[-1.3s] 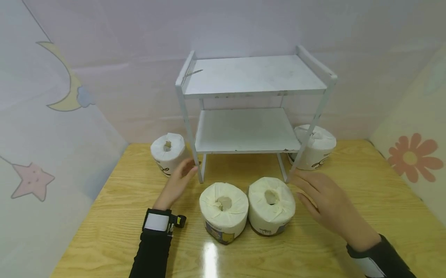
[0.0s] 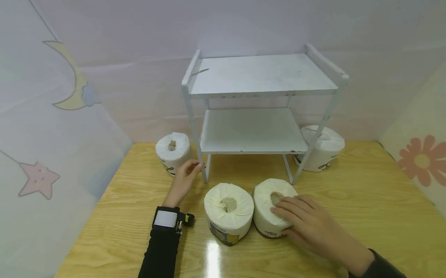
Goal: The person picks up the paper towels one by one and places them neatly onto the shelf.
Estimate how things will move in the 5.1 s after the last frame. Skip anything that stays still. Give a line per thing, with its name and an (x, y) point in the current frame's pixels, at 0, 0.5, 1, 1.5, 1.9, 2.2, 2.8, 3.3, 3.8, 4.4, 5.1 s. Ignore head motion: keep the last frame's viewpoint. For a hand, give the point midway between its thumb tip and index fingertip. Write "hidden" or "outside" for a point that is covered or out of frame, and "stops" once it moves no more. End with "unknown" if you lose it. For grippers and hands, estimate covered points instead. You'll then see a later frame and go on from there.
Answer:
cream paper roll with cartoon wrapper: (275, 207) (275, 210) (279, 207) (283, 199) (287, 184) (285, 168) (282, 150) (284, 141) (283, 133) (284, 128) (284, 123)
right hand: (282, 222) (283, 223) (288, 223) (294, 215) (298, 201) (295, 185) (290, 162) (288, 147) (289, 134) (286, 128) (287, 120)

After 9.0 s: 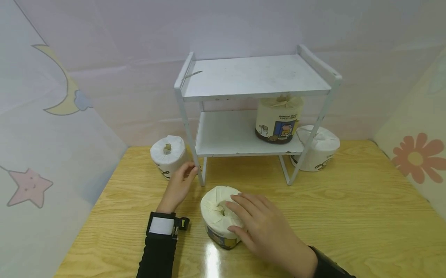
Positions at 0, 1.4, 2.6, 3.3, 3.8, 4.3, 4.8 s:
cream paper roll with cartoon wrapper: (226, 217) (225, 217) (224, 216) (221, 222) (220, 227) (221, 216) (230, 192)
right hand: (231, 216) (226, 234) (225, 230) (226, 230) (229, 238) (230, 229) (233, 207)

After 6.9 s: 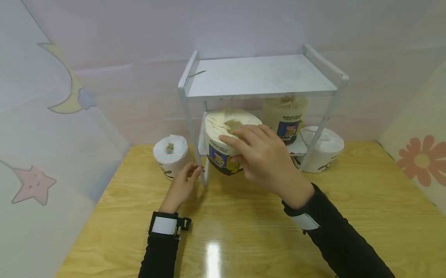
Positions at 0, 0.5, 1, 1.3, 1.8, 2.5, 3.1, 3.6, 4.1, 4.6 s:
cream paper roll with cartoon wrapper: (232, 141) (227, 136) (227, 134) (227, 133) (227, 129) (226, 126) stops
right hand: (230, 147) (226, 140) (224, 135) (223, 133) (223, 127) (220, 120) (219, 116) (219, 116) (216, 117) (214, 110)

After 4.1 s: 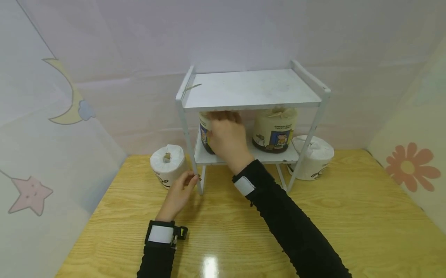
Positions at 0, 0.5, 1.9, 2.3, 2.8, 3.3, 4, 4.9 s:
right hand: (211, 126) (209, 119) (218, 127) (220, 126) (217, 131) (226, 142) (252, 155) (297, 151)

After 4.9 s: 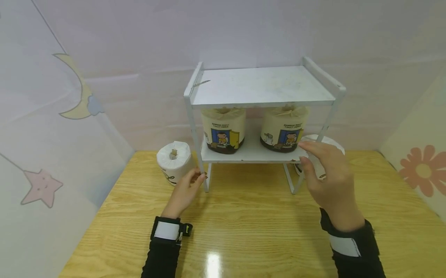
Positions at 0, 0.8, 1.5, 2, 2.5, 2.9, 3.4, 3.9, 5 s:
right hand: (308, 151) (340, 139) (339, 142) (333, 147) (329, 151) (326, 154) (323, 156) (322, 158) (324, 160)

